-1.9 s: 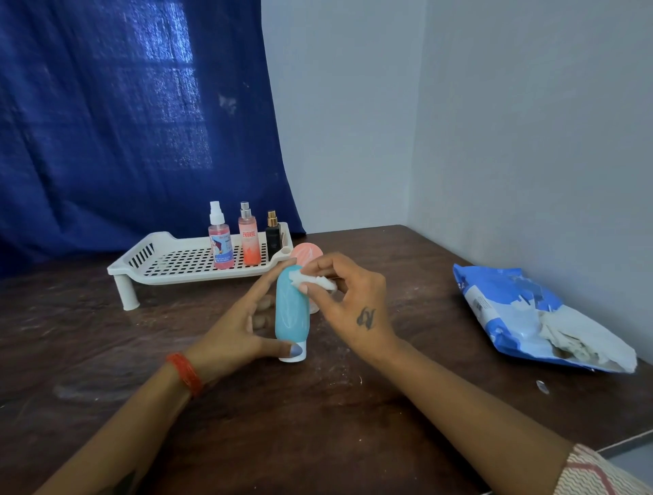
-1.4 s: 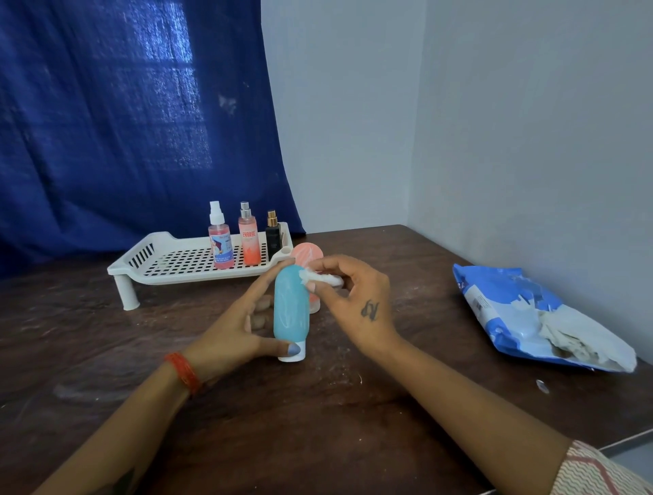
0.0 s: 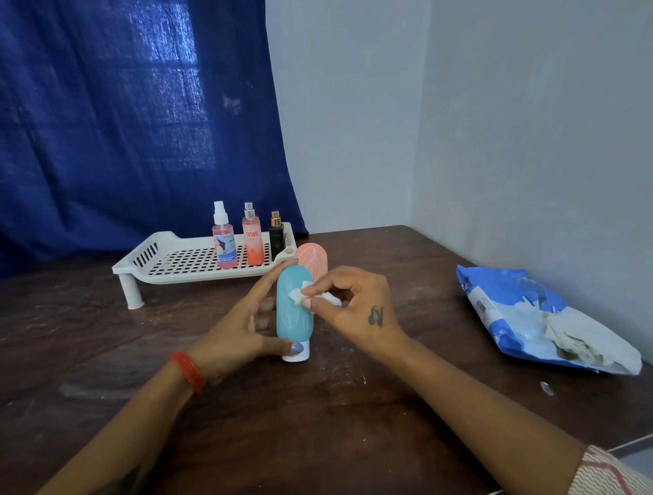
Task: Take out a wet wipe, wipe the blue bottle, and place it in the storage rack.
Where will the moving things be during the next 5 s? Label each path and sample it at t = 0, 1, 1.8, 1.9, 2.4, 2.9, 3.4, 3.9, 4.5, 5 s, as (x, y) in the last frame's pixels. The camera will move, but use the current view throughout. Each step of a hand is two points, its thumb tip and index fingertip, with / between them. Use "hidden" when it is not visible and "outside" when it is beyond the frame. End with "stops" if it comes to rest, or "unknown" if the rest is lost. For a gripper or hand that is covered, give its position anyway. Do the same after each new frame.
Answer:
crumpled white wet wipe: (309, 296) (304, 292) (302, 302) (304, 294) (286, 305) (302, 274) (279, 304) (317, 269) (305, 303) (294, 316)
right hand: (303, 296)/(305, 286) (302, 292)/(298, 280) (303, 307)/(299, 297) (305, 296)/(301, 284) (296, 331)/(287, 311) (300, 274)/(302, 257) (296, 329)/(282, 305) (317, 262)/(311, 254) (300, 304)/(295, 292) (296, 319)/(290, 309)

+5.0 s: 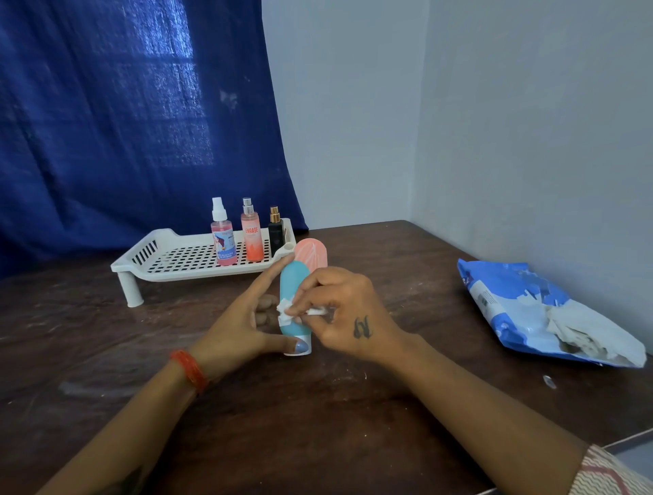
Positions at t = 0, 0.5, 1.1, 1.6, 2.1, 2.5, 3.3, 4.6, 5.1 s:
blue squeeze bottle: (295, 307) (295, 306) (294, 306) (296, 308) (293, 308) (292, 307) (292, 306) (289, 306) (267, 277)
crumpled white wet wipe: (294, 312) (285, 320) (278, 320) (286, 298) (305, 288) (299, 311) (303, 323) (308, 316) (282, 309)
left hand: (303, 347)/(295, 253) (299, 346)/(295, 254) (301, 348)/(296, 254) (305, 348)/(296, 253) (302, 349)/(294, 255) (298, 347)/(291, 255) (301, 352)/(291, 255) (296, 344)/(290, 258) (282, 310)/(252, 243)
right hand: (296, 314)/(290, 305) (293, 321)/(284, 314) (290, 322)/(278, 316) (297, 298)/(292, 285) (312, 286)/(308, 277) (303, 310)/(299, 298) (308, 319)/(304, 312) (311, 315)/(308, 309) (303, 304)/(287, 298)

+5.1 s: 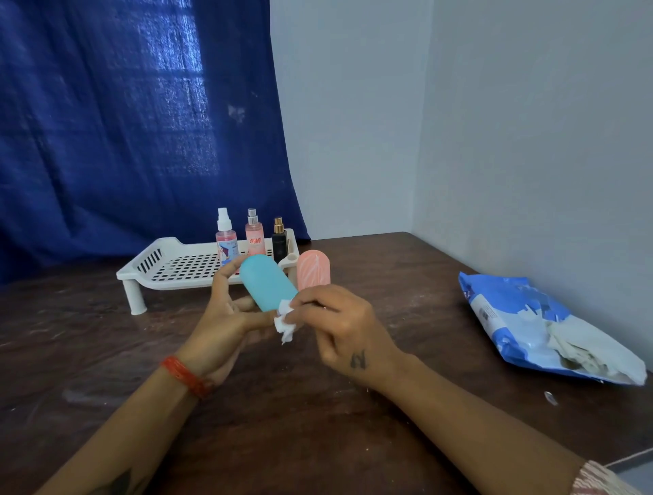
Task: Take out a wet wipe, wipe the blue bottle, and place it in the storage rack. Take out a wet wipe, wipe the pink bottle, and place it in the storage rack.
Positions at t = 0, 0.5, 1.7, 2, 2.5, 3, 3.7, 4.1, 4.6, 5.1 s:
blue squeeze bottle: (271, 288) (269, 278) (254, 279) (252, 277) (207, 230) (194, 235) (193, 246) stops
crumpled white wet wipe: (286, 320) (299, 316) (308, 338) stops
left hand: (286, 321)/(257, 254) (290, 311)/(246, 240) (268, 305)/(225, 236) (269, 306)/(220, 240) (247, 286)/(175, 253) (241, 287)/(176, 258) (241, 289)/(179, 258) (244, 285)/(181, 253) (264, 288)/(209, 242) (282, 302)/(241, 248)
right hand: (306, 316)/(290, 309) (301, 327)/(288, 315) (240, 248)/(265, 250) (250, 261)/(252, 250) (216, 214)/(197, 201) (199, 220)/(180, 212) (197, 230)/(177, 221) (198, 211)/(190, 195) (283, 218)/(281, 202) (308, 289)/(317, 263)

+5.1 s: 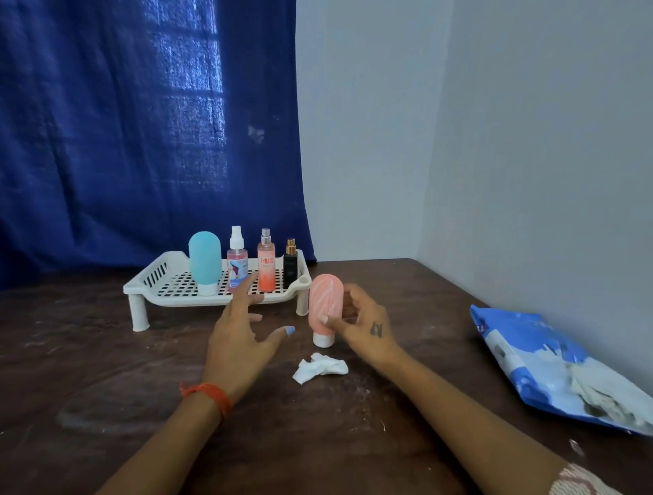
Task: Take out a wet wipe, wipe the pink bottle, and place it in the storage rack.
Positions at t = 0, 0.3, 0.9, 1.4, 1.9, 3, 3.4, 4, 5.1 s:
pink squeeze bottle: (325, 309) (313, 309) (283, 322) (303, 334) (313, 338) stops
crumpled white wet wipe: (320, 367) (320, 367) (316, 371) (321, 313) (332, 297) (327, 305) (327, 299) (317, 295) (302, 306)
left hand: (295, 327)/(256, 268) (324, 350)/(293, 270) (302, 345)/(273, 275) (321, 365)/(296, 283) (330, 385)/(311, 287) (328, 385)/(312, 288) (326, 382)/(311, 288) stops
right hand: (320, 315)/(330, 288) (308, 316)/(323, 283) (312, 370)/(304, 360) (322, 306)/(318, 293) (328, 297)/(333, 277) (325, 303)/(322, 293) (326, 298)/(322, 287) (323, 304)/(319, 295) (314, 317)/(308, 303)

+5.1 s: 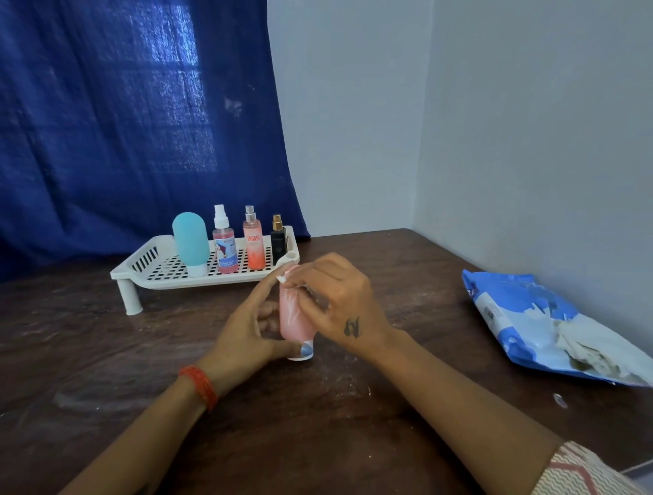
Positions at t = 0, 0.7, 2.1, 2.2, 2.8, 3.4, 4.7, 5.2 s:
crumpled white wet wipe: (284, 280) (295, 283) (304, 273) (299, 280) (315, 273) (319, 284) (316, 305) (314, 307)
right hand: (297, 289)/(290, 277) (311, 285)/(301, 281) (309, 274)/(307, 264) (306, 283)/(304, 274) (313, 280)/(315, 264) (313, 287)/(313, 266) (305, 306)/(303, 298) (304, 309)/(303, 302)

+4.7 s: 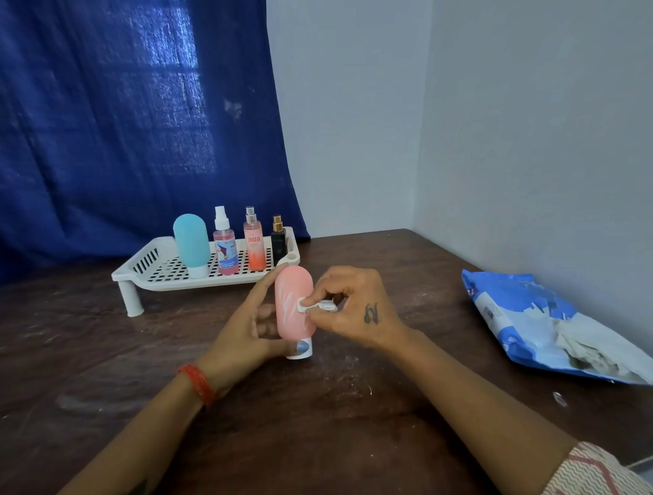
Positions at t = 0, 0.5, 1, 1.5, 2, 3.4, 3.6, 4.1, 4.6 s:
crumpled white wet wipe: (316, 305) (315, 308) (316, 312) (314, 317) (309, 320) (318, 310) (312, 298) (315, 299) (308, 313)
right hand: (306, 307)/(304, 299) (305, 310)/(304, 302) (304, 313)/(303, 309) (302, 318)/(302, 315) (300, 321)/(298, 317) (306, 309)/(306, 305) (303, 299)/(298, 287) (306, 298)/(304, 289) (299, 313)/(295, 304)

